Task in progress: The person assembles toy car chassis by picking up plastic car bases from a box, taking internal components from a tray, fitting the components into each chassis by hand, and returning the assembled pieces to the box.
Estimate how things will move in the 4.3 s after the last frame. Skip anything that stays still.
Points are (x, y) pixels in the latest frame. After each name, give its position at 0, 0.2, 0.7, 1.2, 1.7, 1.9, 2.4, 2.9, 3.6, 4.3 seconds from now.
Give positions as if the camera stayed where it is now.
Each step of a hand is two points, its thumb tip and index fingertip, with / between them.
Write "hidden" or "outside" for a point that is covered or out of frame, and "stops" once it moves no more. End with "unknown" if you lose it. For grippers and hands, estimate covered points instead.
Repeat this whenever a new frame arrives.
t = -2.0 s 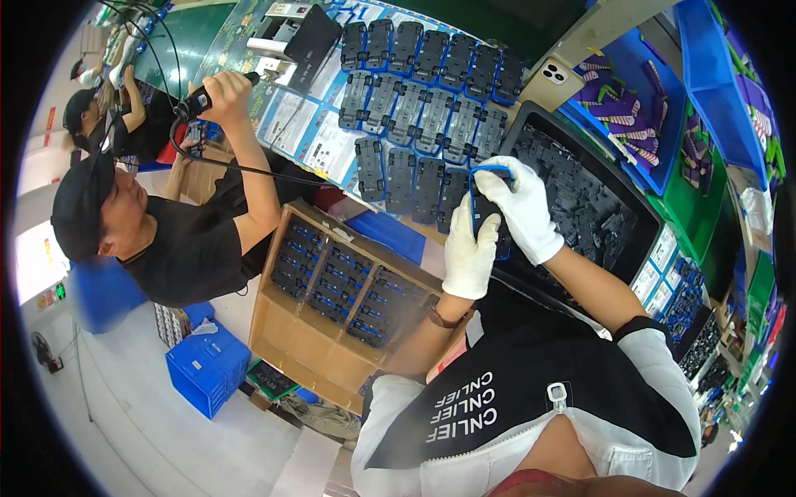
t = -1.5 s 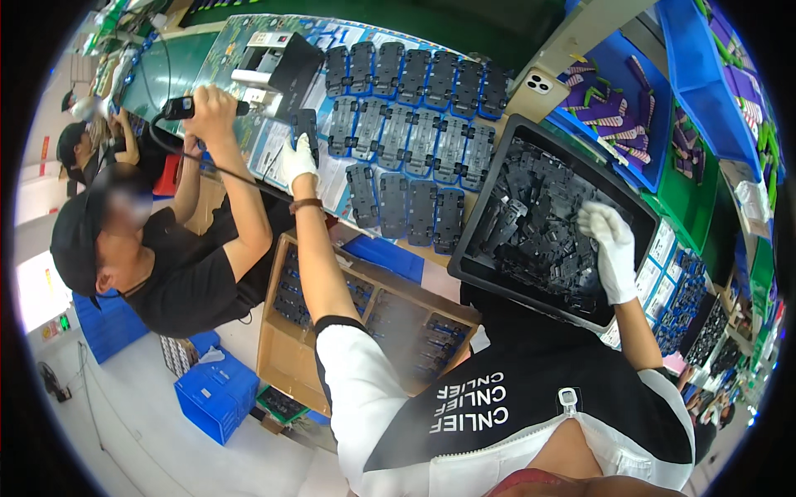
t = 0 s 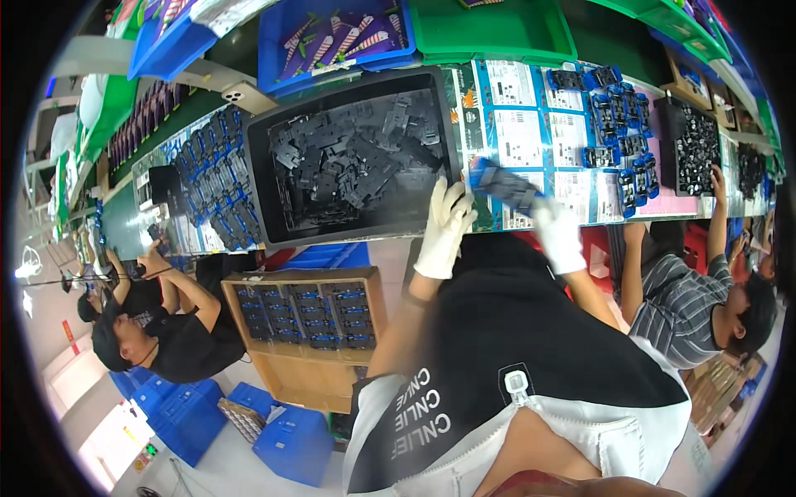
blue toy car body: (510, 189) (407, 211) (336, 246) (311, 260) (315, 263) (315, 265) (316, 266) (318, 257) (308, 263) (299, 267)
black plastic chassis plate: hidden hidden hidden hidden hidden hidden hidden (305, 191) (305, 263) (299, 268)
left hand: (450, 210)/(445, 182) (408, 213)/(397, 186) (331, 242)/(334, 225) (304, 251)/(301, 239) (308, 249)/(311, 238) (301, 256)/(311, 243) (302, 256)/(314, 243) (296, 258)/(313, 231) (301, 252)/(300, 238) (289, 263)/(290, 246)
right hand: (538, 208)/(539, 206) (453, 225)/(451, 212) (355, 238)/(353, 221) (344, 276)/(321, 230) (344, 282)/(321, 241) (347, 240)/(337, 205) (374, 156)/(380, 138) (336, 207)/(323, 184) (330, 263)/(308, 242) (322, 275)/(317, 239)

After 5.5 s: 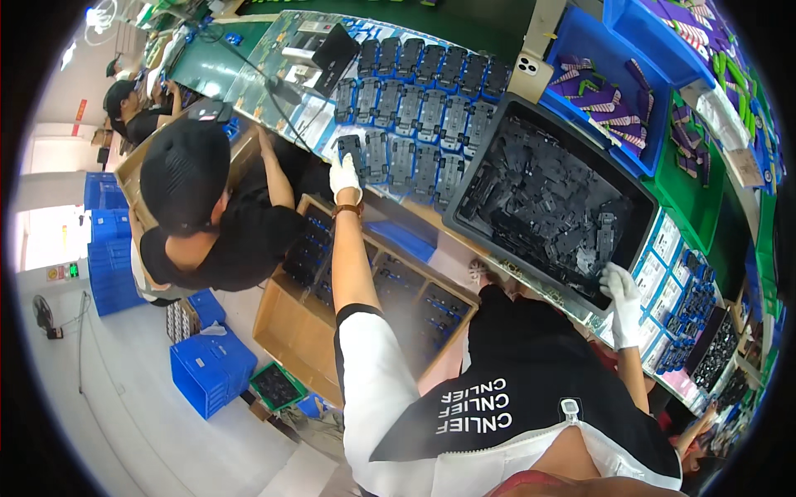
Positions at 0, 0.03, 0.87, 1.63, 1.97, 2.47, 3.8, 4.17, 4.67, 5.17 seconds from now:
blue toy car body: (350, 157) (354, 156) hidden (368, 146) stops
black plastic chassis plate: (350, 154) (354, 154) hidden (368, 146) stops
blue toy car body: hidden hidden (664, 362) (598, 291) (546, 276) (538, 276) (536, 261) (551, 258) (545, 253) (558, 253)
black plastic chassis plate: hidden hidden hidden hidden hidden hidden (619, 254) (583, 281) (569, 277) (577, 279)
left hand: (346, 154)/(340, 149) (354, 150)/(346, 145) (401, 138)/(388, 133) (626, 317)/(624, 290) (564, 282)/(566, 266) (556, 290)/(557, 267) (552, 268)/(548, 259) (534, 278)/(552, 240) (559, 267)/(547, 244) (569, 268)/(559, 245)
right hand: (609, 269)/(603, 259) (616, 276)/(610, 268) (653, 381)/(640, 380) (635, 330)/(629, 329) (609, 259)/(621, 252) (602, 228)/(602, 211) (630, 266)/(629, 239) (590, 297)/(604, 270) (600, 295)/(610, 263) (602, 294)/(592, 265)

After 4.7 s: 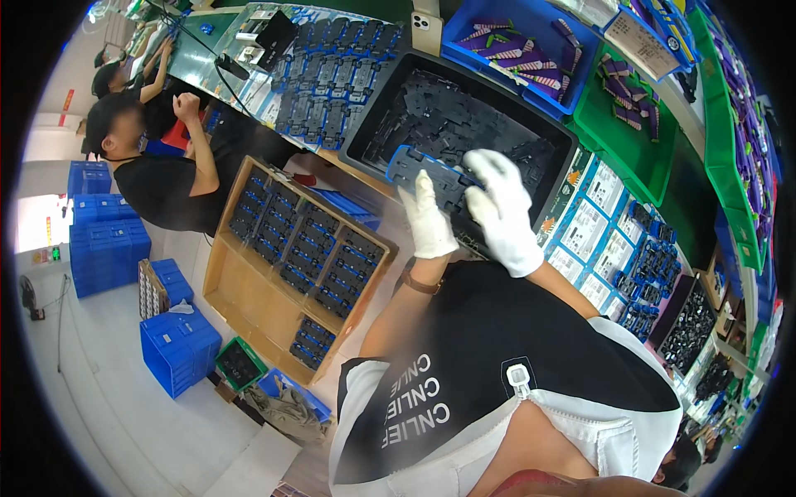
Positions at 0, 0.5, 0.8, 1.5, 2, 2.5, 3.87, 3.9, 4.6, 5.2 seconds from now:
blue toy car body: (434, 181) (448, 184) (443, 193) (415, 153) (297, 98) (300, 72) hidden hidden hidden hidden
black plastic chassis plate: (433, 183) (444, 194) (432, 212) (387, 136) (281, 85) (299, 70) hidden hidden hidden hidden
blue toy car body: hidden hidden hidden hidden hidden hidden (582, 236) (573, 227) (352, 120) (363, 104)
left hand: (423, 174)/(415, 159) (432, 173)/(424, 156) (405, 162)/(417, 161) (421, 160)/(408, 144) (313, 111)/(297, 106) (301, 76)/(296, 77) (539, 240)/(534, 212) (541, 232)/(535, 200) (296, 104)/(348, 83) (310, 82)/(364, 78)
right hand: (469, 196)/(474, 161) (471, 196)/(466, 174) (464, 205)/(463, 180) (417, 131)/(415, 119) (407, 100)/(417, 83) (572, 178)/(569, 182) (596, 274)/(593, 273) (587, 258)/(584, 260) (466, 119)/(464, 96) (500, 114)/(489, 126)

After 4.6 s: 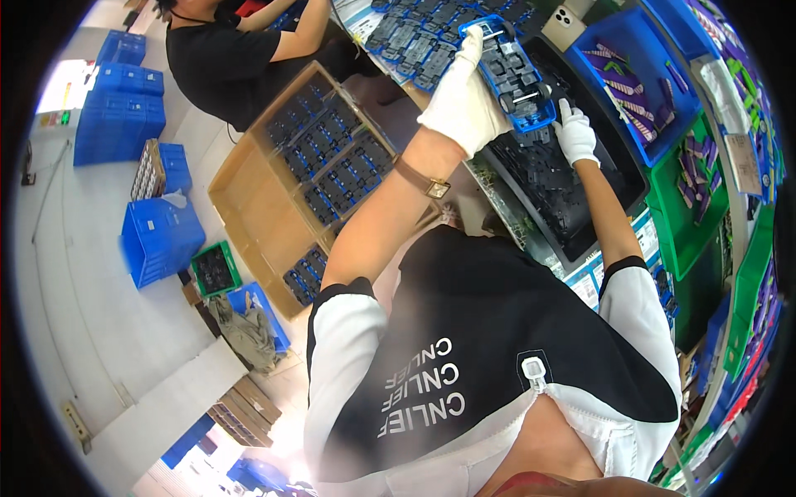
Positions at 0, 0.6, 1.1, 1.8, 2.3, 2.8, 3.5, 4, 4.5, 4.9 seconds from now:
blue toy car body: (507, 73) (521, 65) (530, 112) (533, 143) (539, 154) (528, 146) (528, 147) (525, 143) (527, 138) (408, 76)
black plastic chassis plate: hidden hidden (622, 166) (613, 153) (577, 159) (602, 149) (528, 144) (523, 143) (525, 139) (409, 74)
left hand: (463, 25)/(512, 37) (482, 14)/(528, 41) (493, 63)/(542, 86) (504, 97)/(546, 113) (526, 114)/(548, 122) (491, 102)/(531, 112) (528, 133)/(526, 123) (519, 122)/(520, 109) (522, 124)/(518, 119) (409, 55)/(392, 55)
right hand: (555, 120)/(564, 99) (607, 137)/(589, 141) (596, 174)/(635, 143) (599, 170)/(614, 150) (566, 172)/(582, 136) (587, 178)/(617, 151) (532, 178)/(552, 143) (543, 177)/(538, 159) (539, 170)/(542, 158) (545, 172)/(547, 155)

